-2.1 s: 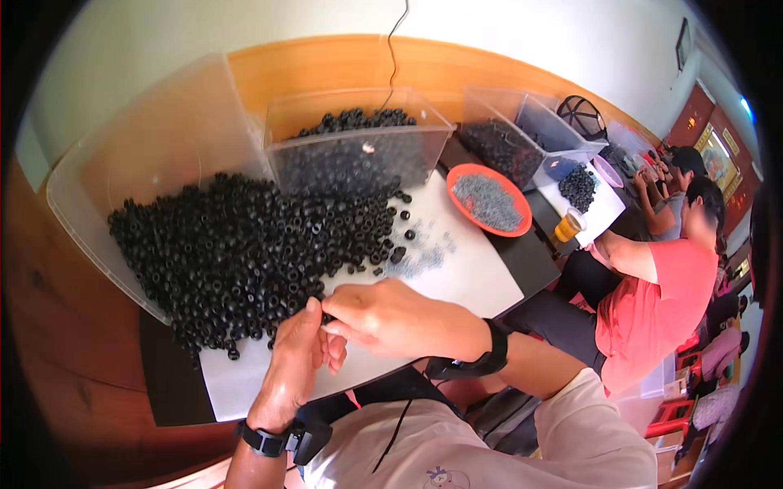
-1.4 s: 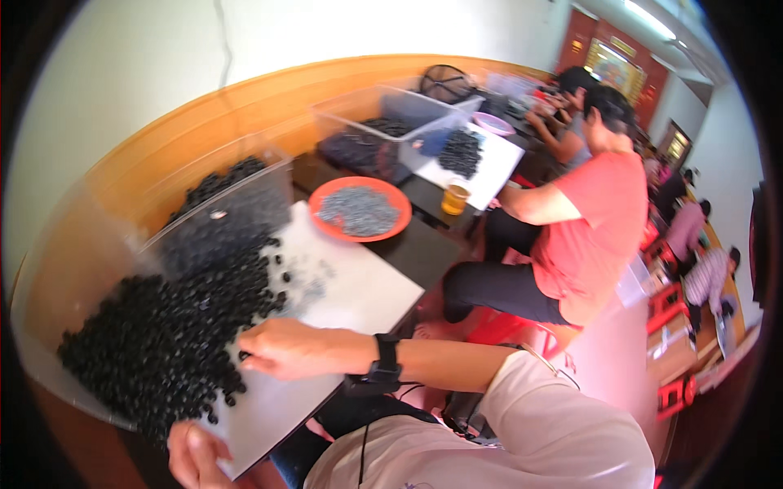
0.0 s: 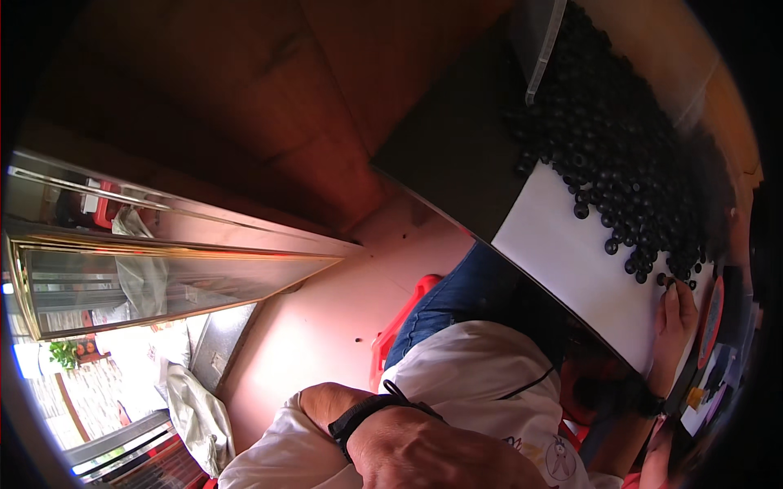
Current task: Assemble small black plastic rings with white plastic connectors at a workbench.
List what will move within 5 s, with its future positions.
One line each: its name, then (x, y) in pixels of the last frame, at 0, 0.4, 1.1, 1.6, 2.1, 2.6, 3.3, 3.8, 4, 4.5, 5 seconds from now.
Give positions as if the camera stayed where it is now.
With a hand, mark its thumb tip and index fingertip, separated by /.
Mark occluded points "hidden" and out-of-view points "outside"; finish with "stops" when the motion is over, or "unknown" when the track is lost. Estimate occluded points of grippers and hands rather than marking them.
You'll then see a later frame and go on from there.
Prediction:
right hand: (673, 291)/(669, 280) (672, 288)/(668, 278) (673, 288)/(675, 273) (689, 268)/(687, 259) (677, 279)/(681, 266) (662, 277)/(671, 258) (422, 476)/(423, 393) (257, 315)/(271, 218) (291, 347)/(297, 229) (281, 358)/(273, 246) (253, 286)/(252, 241)

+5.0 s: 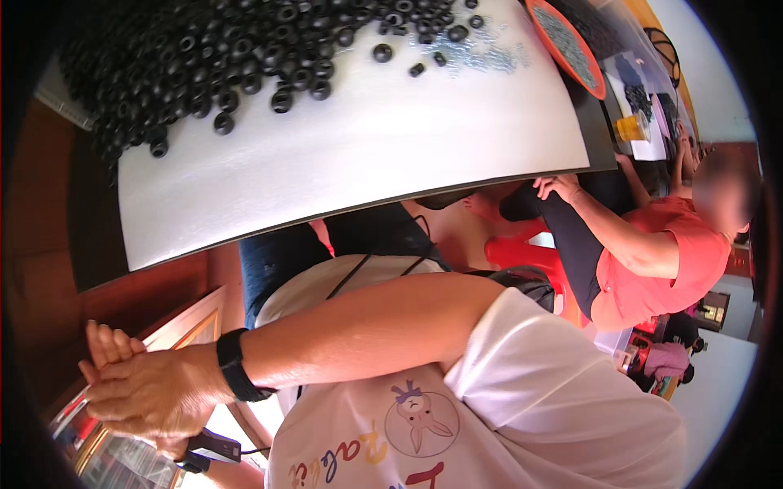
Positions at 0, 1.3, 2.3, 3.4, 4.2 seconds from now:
left hand: (161, 406)/(103, 422) (235, 283)/(242, 274) outside/(181, 475) (381, 475)/(313, 272) unknown
right hand: (144, 408)/(115, 381) (259, 270)/(260, 256) outside/(227, 482) (235, 412)/(227, 402) unknown

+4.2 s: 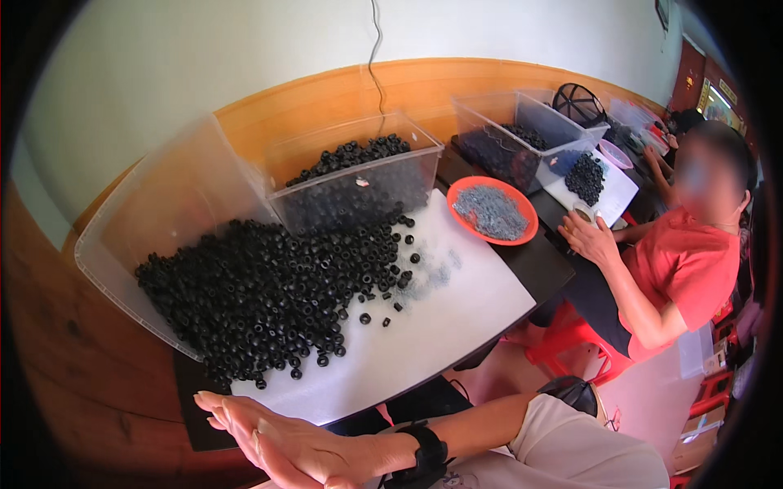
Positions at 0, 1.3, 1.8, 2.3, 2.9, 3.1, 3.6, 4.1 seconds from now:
left hand: (309, 447)/(253, 388) outside (250, 461)/(208, 428) (214, 441)/(184, 403) (205, 442)/(182, 391) (218, 443)/(202, 390) (200, 461)/(194, 394) (279, 387)/(285, 371)
right hand: (263, 418)/(218, 412) (481, 452)/(463, 441) (446, 419)/(424, 408) (610, 367)/(602, 360) (678, 361)/(676, 355) (659, 385)/(655, 374) outside/(435, 468) (414, 407)/(386, 399)

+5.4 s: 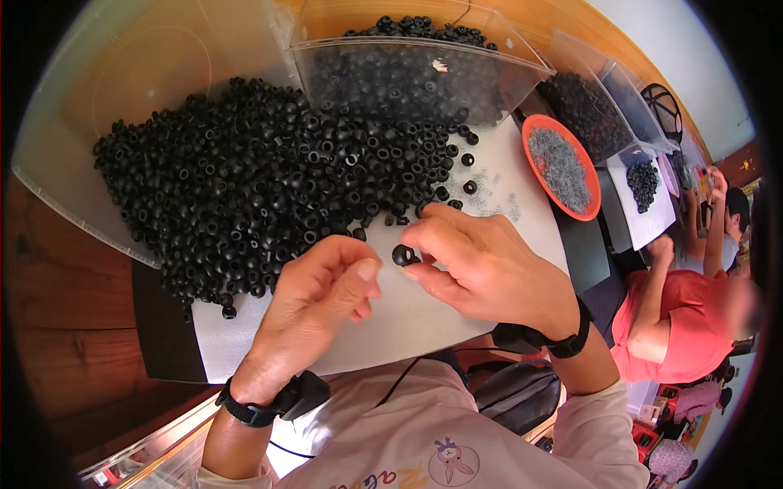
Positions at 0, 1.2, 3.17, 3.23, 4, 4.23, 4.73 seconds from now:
black plastic ring: (403, 256) (405, 313) (377, 302) (377, 302) (363, 305) (365, 303) (347, 296)
small metal spring: hidden hidden hidden hidden (407, 279) (374, 301) (356, 296)
left hand: (371, 261)/(374, 265) (402, 311)/(405, 316) (372, 297)/(379, 305) (373, 297)/(380, 305) (354, 300)/(373, 297) (351, 299)/(373, 291) (330, 290)/(359, 286)
right hand: (418, 270)/(429, 251) (488, 236)/(481, 227) (450, 263)/(455, 257) (447, 262)/(453, 257) (426, 283)/(434, 277) (391, 293)/(388, 303) (377, 303)/(368, 296)

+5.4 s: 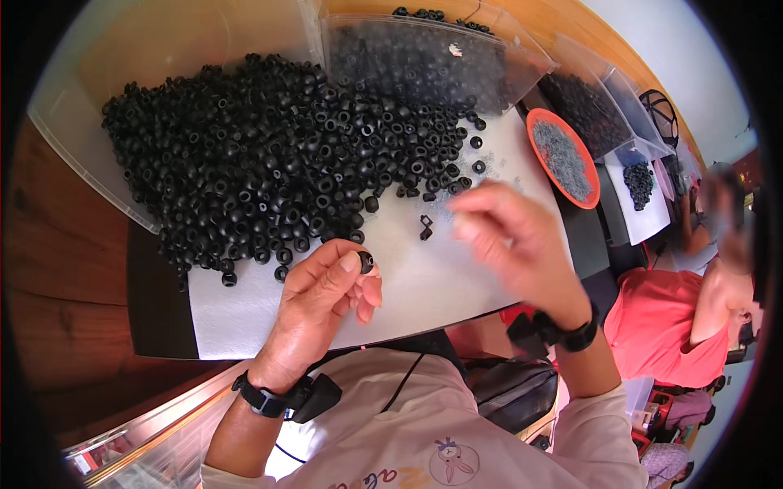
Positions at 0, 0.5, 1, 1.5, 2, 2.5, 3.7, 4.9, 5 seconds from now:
black plastic ring: (365, 262) (370, 269) (372, 272) (375, 276) (386, 286) (395, 294) (385, 287) (400, 306) (403, 310)
small black plastic plunger insert: (426, 233) (426, 237) (411, 254) (402, 281) (408, 289) (408, 295) (392, 289) (410, 313) (410, 318)
small metal spring: (369, 263) (376, 269) (378, 273) (381, 277) hidden hidden hidden hidden hidden
left hand: (347, 252)/(373, 264) (355, 258)/(377, 269) (356, 259)/(377, 273) (359, 265)/(380, 282) (373, 275)/(388, 290) (385, 283)/(394, 299) (369, 270)/(389, 300) (394, 294)/(399, 311) (398, 296)/(407, 315)
right hand: (462, 231)/(453, 204) (448, 247)/(444, 238) (421, 267)/(417, 251) (412, 287)/(399, 271) (414, 304)/(414, 277) (411, 313)/(423, 286) (407, 307)/(396, 287) (416, 327)/(402, 271) (411, 331)/(390, 276)

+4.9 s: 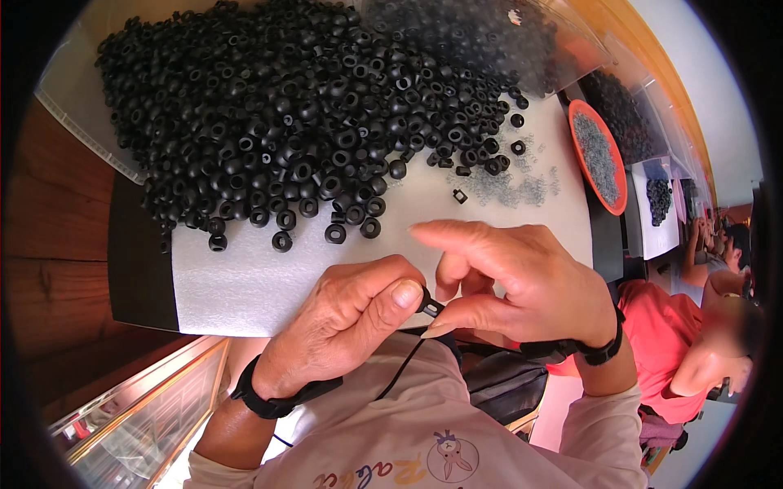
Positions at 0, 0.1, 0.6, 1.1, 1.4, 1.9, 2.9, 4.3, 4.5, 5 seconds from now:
black plastic ring: (421, 298) (424, 304) (420, 304) (415, 300) (410, 295) (415, 292) (411, 286) (416, 287) (476, 253) hidden
left hand: (419, 286)/(415, 301) (425, 290)/(425, 307) (418, 276)/(414, 310) (410, 273)/(405, 307) (405, 267)/(401, 306) (412, 262)/(407, 306) (406, 254)/(401, 299) (355, 232)/(373, 291) (368, 235)/(377, 292) (390, 254)/(387, 301)
right hand: (437, 326)/(429, 257) (431, 331)/(414, 261) (423, 333)/(404, 284) (414, 325)/(390, 282) unknown

